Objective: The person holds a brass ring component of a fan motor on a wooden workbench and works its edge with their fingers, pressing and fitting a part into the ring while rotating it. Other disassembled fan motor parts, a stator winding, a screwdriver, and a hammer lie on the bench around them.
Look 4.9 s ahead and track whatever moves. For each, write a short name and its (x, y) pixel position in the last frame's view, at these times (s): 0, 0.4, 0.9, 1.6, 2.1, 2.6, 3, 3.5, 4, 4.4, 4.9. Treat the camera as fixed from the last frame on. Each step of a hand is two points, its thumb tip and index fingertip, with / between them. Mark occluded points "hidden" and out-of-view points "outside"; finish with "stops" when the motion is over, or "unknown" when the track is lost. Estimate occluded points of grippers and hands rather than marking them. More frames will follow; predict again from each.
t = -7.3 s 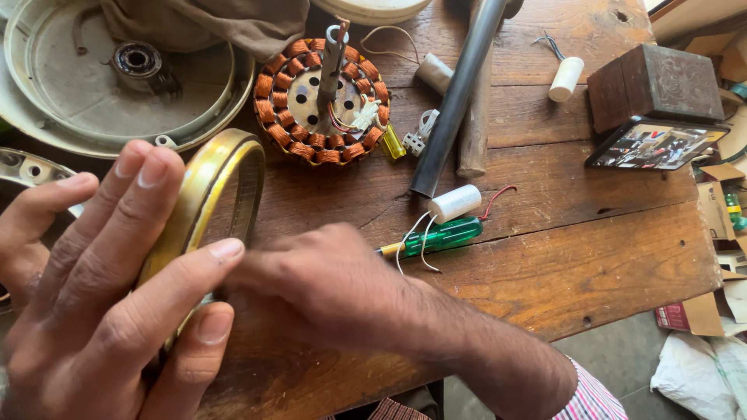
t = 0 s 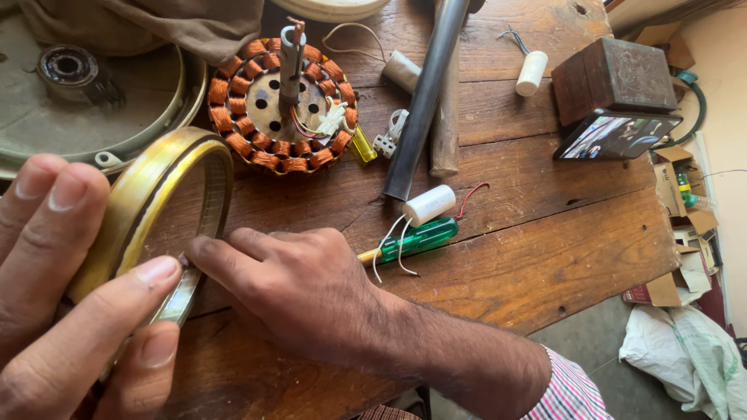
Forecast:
brass-colored metal rotor ring: hidden (154, 241) (151, 245) (156, 245) (130, 241) (135, 232) (138, 228) (134, 240) (134, 204) (155, 216) (140, 213)
right hand: (229, 285)/(201, 249) (227, 307)/(187, 268) (207, 329)/(163, 289) (219, 312)/(182, 275) (293, 328)/(276, 299) (445, 336)/(411, 306) (374, 334)/(332, 310) (267, 286)/(243, 255) (236, 274)/(191, 240) (229, 290)/(202, 257) (231, 292)/(184, 265)

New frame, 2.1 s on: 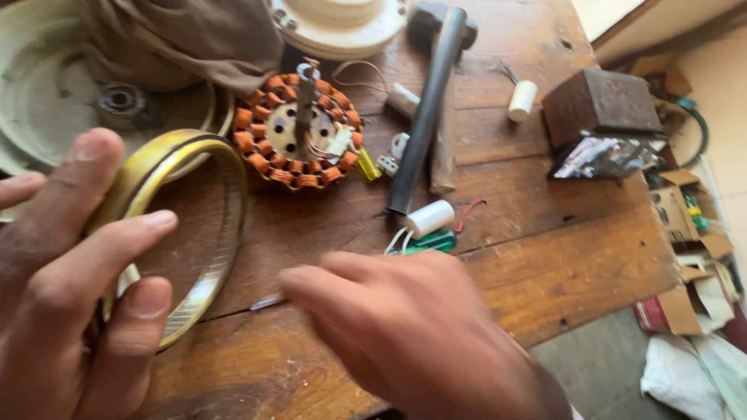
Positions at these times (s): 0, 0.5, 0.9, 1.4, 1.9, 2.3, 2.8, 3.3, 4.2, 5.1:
brass-colored metal rotor ring: (170, 238) (172, 233) (179, 225) (174, 236) (177, 206) (194, 215) (183, 212) (181, 256) (166, 264) (170, 255)
left hand: (155, 266)/(147, 213) (138, 286)/(138, 225) (164, 272)/(159, 225) (166, 270)/(163, 213) (167, 272)/(173, 223) (193, 295)/(202, 236) (182, 273)/(184, 223) (182, 319)/(182, 253) (165, 310)/(176, 243) (173, 306)/(188, 259)
right hand: (303, 319)/(289, 292) (438, 325)/(406, 296) (375, 327)/(337, 302) (282, 278)/(263, 250) (252, 278)/(216, 245) (246, 291)/(224, 260) (248, 293)/(209, 266) (206, 395)/(183, 354) (255, 292)/(228, 251) (218, 375)/(192, 356)

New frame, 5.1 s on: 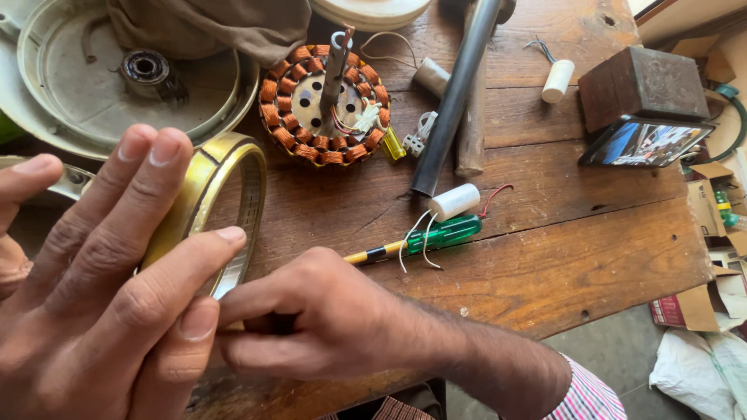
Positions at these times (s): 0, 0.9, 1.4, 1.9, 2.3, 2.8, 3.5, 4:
left hand: (203, 279)/(218, 232) (194, 287)/(210, 233) (229, 297)/(248, 242) (200, 289)/(216, 234) (197, 291)/(215, 239) (195, 292)/(210, 241) (208, 299)/(231, 249) (204, 298)/(224, 245)
right hand: (244, 350)/(219, 330) (247, 333)/(223, 309) (237, 348)/(228, 337) (246, 336)/(221, 324) (263, 313)/(242, 286) (263, 295)/(241, 261) (276, 294)/(259, 266) (278, 290)/(250, 254)

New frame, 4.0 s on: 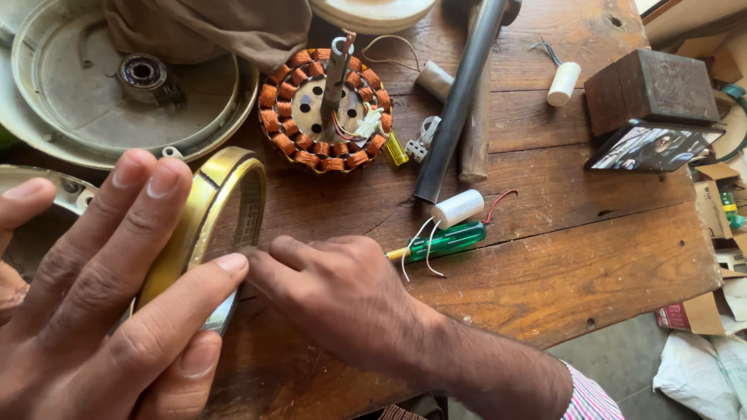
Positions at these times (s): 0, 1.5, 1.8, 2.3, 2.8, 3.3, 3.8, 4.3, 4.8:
right hand: (277, 300)/(249, 263) (273, 291)/(258, 263) (267, 301)/(254, 272) (268, 310)/(245, 275) (262, 309)/(245, 276) (263, 318)/(241, 281) (267, 314)/(246, 282) (228, 375)/(219, 354) (240, 349)/(222, 337)

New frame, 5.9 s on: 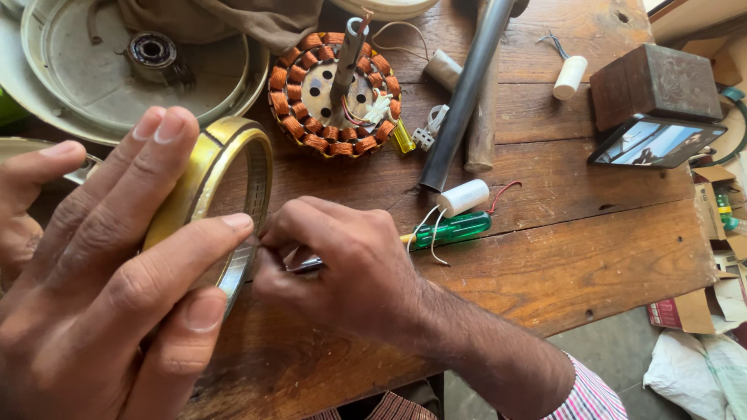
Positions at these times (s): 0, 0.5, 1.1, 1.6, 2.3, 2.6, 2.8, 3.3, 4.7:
brass-colored metal rotor ring: (205, 229) (210, 234) (204, 229) (205, 227) (212, 195) (200, 196) (204, 200) (197, 224) (229, 194)
left hand: (211, 276)/(222, 215) (243, 302)/(227, 210) (231, 282)/(218, 207) (226, 278)/(218, 211) (224, 256)/(232, 187) (214, 252)/(224, 183) (221, 257)/(233, 184) (244, 279)/(195, 165) (240, 262)/(249, 181)
right hand: (261, 259)/(273, 240) (267, 235)/(259, 205) (277, 258)/(250, 223) (260, 297)/(222, 274) (294, 238)/(258, 214) (258, 284)/(245, 270) (287, 238)/(272, 220) (280, 284)/(257, 264) (292, 249)/(270, 231)

